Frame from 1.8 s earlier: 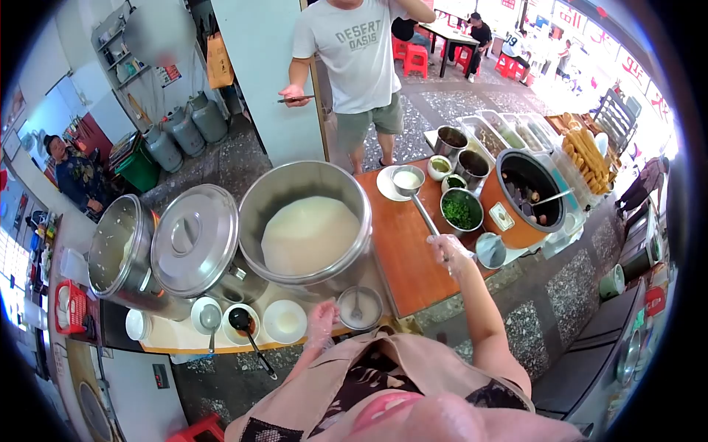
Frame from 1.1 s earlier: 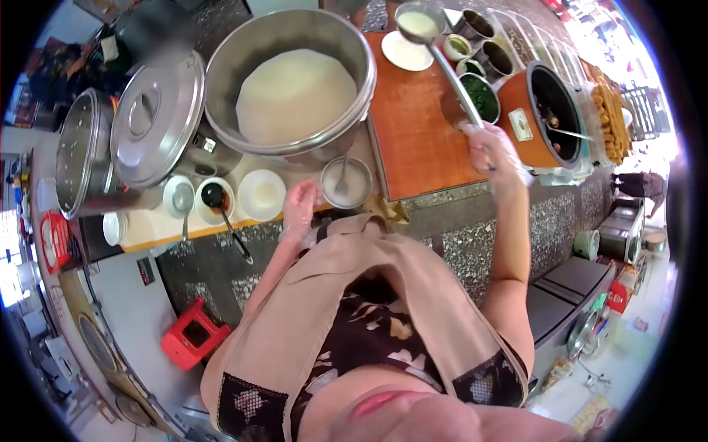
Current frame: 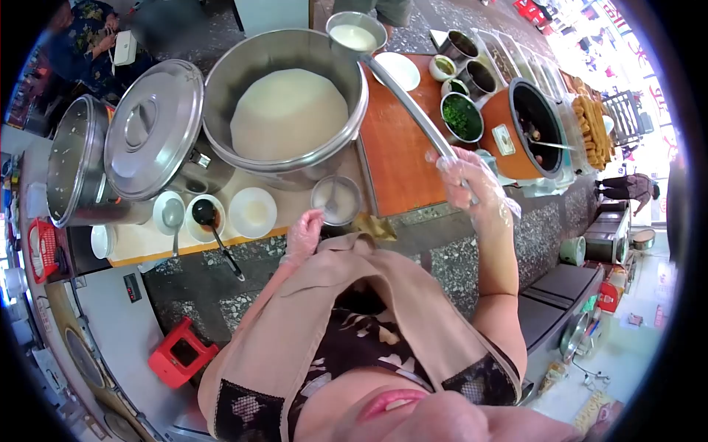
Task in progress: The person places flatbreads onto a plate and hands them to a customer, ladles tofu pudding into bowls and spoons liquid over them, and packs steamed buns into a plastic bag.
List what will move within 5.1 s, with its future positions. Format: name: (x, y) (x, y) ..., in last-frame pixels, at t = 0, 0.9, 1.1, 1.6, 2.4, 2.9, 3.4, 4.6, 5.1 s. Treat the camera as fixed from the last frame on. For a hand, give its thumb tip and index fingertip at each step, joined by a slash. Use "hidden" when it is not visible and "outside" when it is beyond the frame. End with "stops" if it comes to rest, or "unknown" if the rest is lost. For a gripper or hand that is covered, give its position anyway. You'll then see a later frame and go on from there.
long-handled deep steel ladle: (376, 69) (425, 81) (417, 68) (322, 95) (337, 90) (271, 215) (279, 206) hidden (296, 201)
shallow white dish: (397, 72) (397, 72) (397, 72) (397, 72) (397, 72) (397, 72) (397, 72) (402, 68) (411, 94)
left hand: (318, 218)/(319, 213) (316, 216)/(315, 212) (319, 213)/(319, 207) (307, 211)/(308, 206) (266, 229)/(268, 224) (222, 265)/(215, 257) (259, 228)/(255, 218) (317, 108)/(298, 92) (310, 119)/(294, 97)
right hand: (447, 164)/(434, 161) (440, 135)/(449, 141) (461, 144)/(464, 149) (401, 171)/(401, 165) (364, 194)/(368, 190) (332, 228)/(344, 225) (354, 181)/(360, 171) (405, 84)/(403, 82) (416, 113)/(414, 110)

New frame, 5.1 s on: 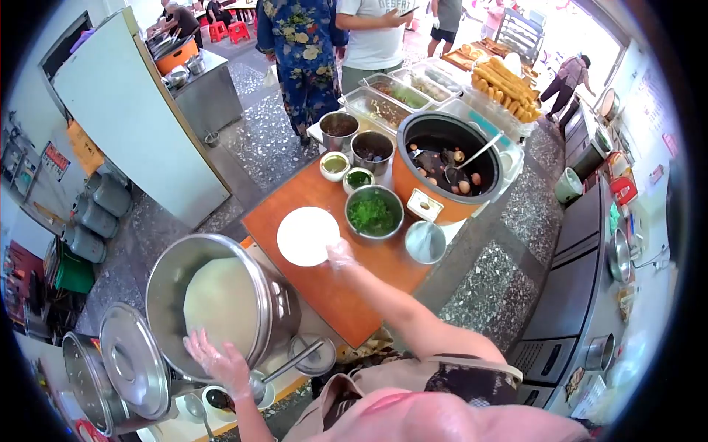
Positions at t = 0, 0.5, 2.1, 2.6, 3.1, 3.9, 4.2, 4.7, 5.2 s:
shallow white dish: (308, 235) (459, 368) hidden hidden hidden hidden hidden hidden hidden
shallow steel serving ladle: (197, 410) (197, 410) (197, 410) (200, 402) (90, 378) (129, 406) (116, 405) (81, 390) (99, 397)
white serving bowl: (147, 437) (147, 437) (147, 437) (152, 434) (140, 436) (107, 436) (96, 432) (86, 417) (88, 413)
left hand: (222, 342)/(201, 331) (344, 354)/(294, 339) outside outside (133, 440)/(129, 435) outside unknown
right hand: (327, 244)/(325, 241) (457, 378)/(452, 371) outside/(305, 441) (219, 429)/(221, 425) (90, 402)/(91, 400) (118, 403)/(121, 396) (106, 405)/(108, 396) (71, 403)/(70, 391) (67, 378)/(65, 370)

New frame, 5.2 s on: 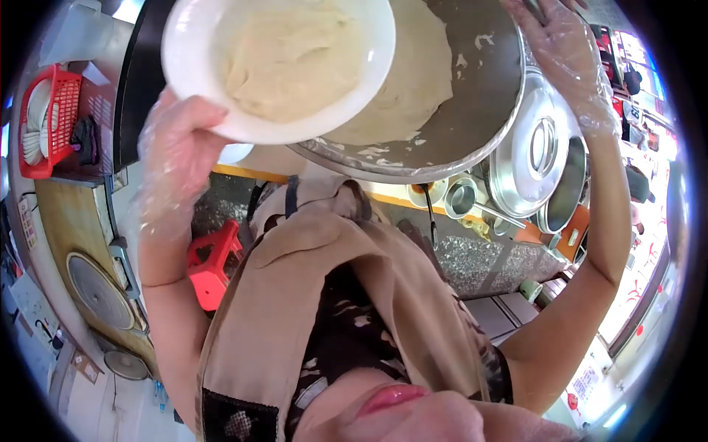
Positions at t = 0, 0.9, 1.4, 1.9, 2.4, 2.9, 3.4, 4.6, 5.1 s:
shallow steel serving ladle: (374, 56) (360, 108) (425, 41) outside (402, 52) (386, 78) (454, 5) (397, 167) (397, 167)
white serving bowl: (279, 50) (179, 80) (255, 24) (354, 33) (287, 48) (267, 62) (273, 73) (441, 231) (497, 262)
left hand: (213, 106)/(227, 59) (120, 170)/(117, 135) (198, 94)/(223, 40) (287, 86)/(310, 29) (199, 110)/(212, 57) (177, 146)/(179, 90) (212, 154)/(228, 81) (424, 268)/(427, 219) (485, 279)/(487, 253)
right hand: (502, 14)/(523, 16) (429, 99)/(438, 90) (558, 114)/(577, 109) (576, 19)/(596, 27) (475, 64)/(486, 62) (439, 72)/(450, 60) (554, 74)/(574, 60) (453, 213)/(450, 212) (509, 215)/(511, 208)

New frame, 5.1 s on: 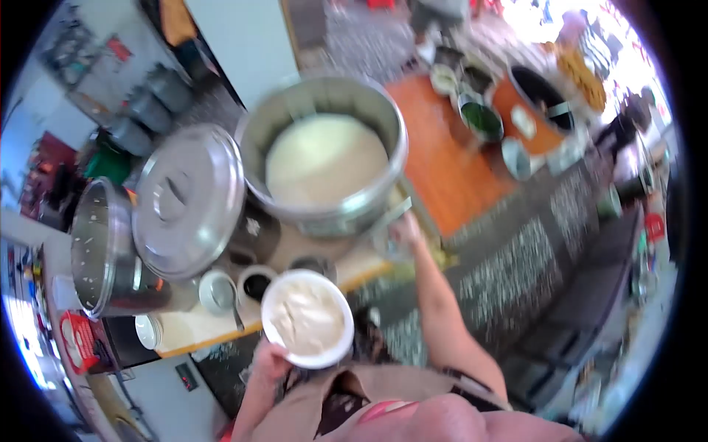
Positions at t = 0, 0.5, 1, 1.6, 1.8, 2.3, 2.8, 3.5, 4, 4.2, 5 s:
white serving bowl: (308, 318) (336, 305) (334, 298) (358, 279) (367, 268) (412, 263) (557, 286) (617, 315) (618, 333) (620, 335) (621, 339)
left hand: (282, 353)/(287, 317) (319, 349)/(315, 309) (316, 335)/(310, 305) (337, 303)/(337, 282) (345, 290)/(347, 270) (388, 281)/(392, 264) (548, 300)/(548, 283) (619, 307)/(616, 304) (622, 324)/(617, 322) (624, 328)/(618, 325) (624, 331)/(620, 330)
right hand: (393, 224)/(393, 214) (388, 217)/(388, 214) (413, 225)/(412, 227) (421, 223)/(417, 228) (433, 229)/(429, 231) (482, 264)/(487, 261) (559, 363)/(555, 362) (608, 371)/(602, 374) (616, 366)/(615, 367) (613, 366)/(611, 366) (625, 364)/(626, 365)

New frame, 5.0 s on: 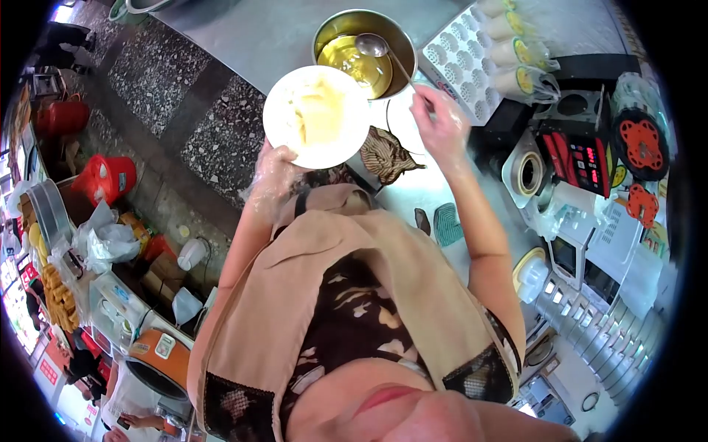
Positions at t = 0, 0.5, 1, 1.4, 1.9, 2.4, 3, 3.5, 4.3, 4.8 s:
white serving bowl: (316, 117) (303, 120) (307, 115) (300, 115) (292, 116) (270, 142) (225, 365) (243, 419) (222, 404) (216, 402)
small steel syrup ladle: (387, 53) (364, 77) (343, 86) (373, 63) (362, 70) (374, 73) (350, 91) hidden hidden hidden
left hand: (294, 154)/(291, 118) (283, 160)/(279, 130) (289, 152)/(283, 118) (280, 153)/(273, 117) (273, 153)/(268, 123) (259, 181)/(256, 140) (250, 368)/(221, 348) (259, 418)/(246, 412) (231, 402)/(228, 399) (231, 403)/(232, 403)
right hand: (412, 100)/(415, 91) (405, 78)/(402, 79) (428, 93)/(425, 90) (399, 88)/(402, 81) (422, 81)/(419, 80) (421, 98)/(418, 96) (356, 100)/(377, 86) (215, 300)/(217, 298) (212, 331)/(219, 329) (203, 266)/(211, 269)

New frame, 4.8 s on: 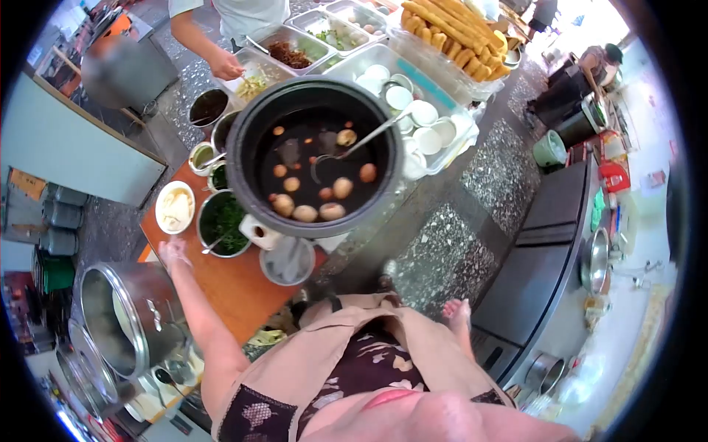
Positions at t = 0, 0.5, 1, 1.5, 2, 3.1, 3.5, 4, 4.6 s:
small white saucer: hidden hidden (401, 67) (371, 35) (384, 31) (386, 29) (386, 29) hidden hidden
left hand: (173, 239)/(169, 235) (453, 136)/(454, 122) (404, 77)/(402, 65) (377, 50)/(375, 34) (382, 47)/(378, 29) (381, 44)/(379, 36) (404, 38)/(400, 22) (540, 26)/(541, 17) (531, 22)/(532, 17)
right hand: (467, 298)/(452, 299) (494, 197)/(492, 199) (517, 174)/(515, 176) (515, 145)/(513, 147) (515, 155)/(515, 156) (513, 157)/(512, 159) (517, 163)/(517, 164) (539, 155)/(539, 155) (538, 88)/(537, 90)

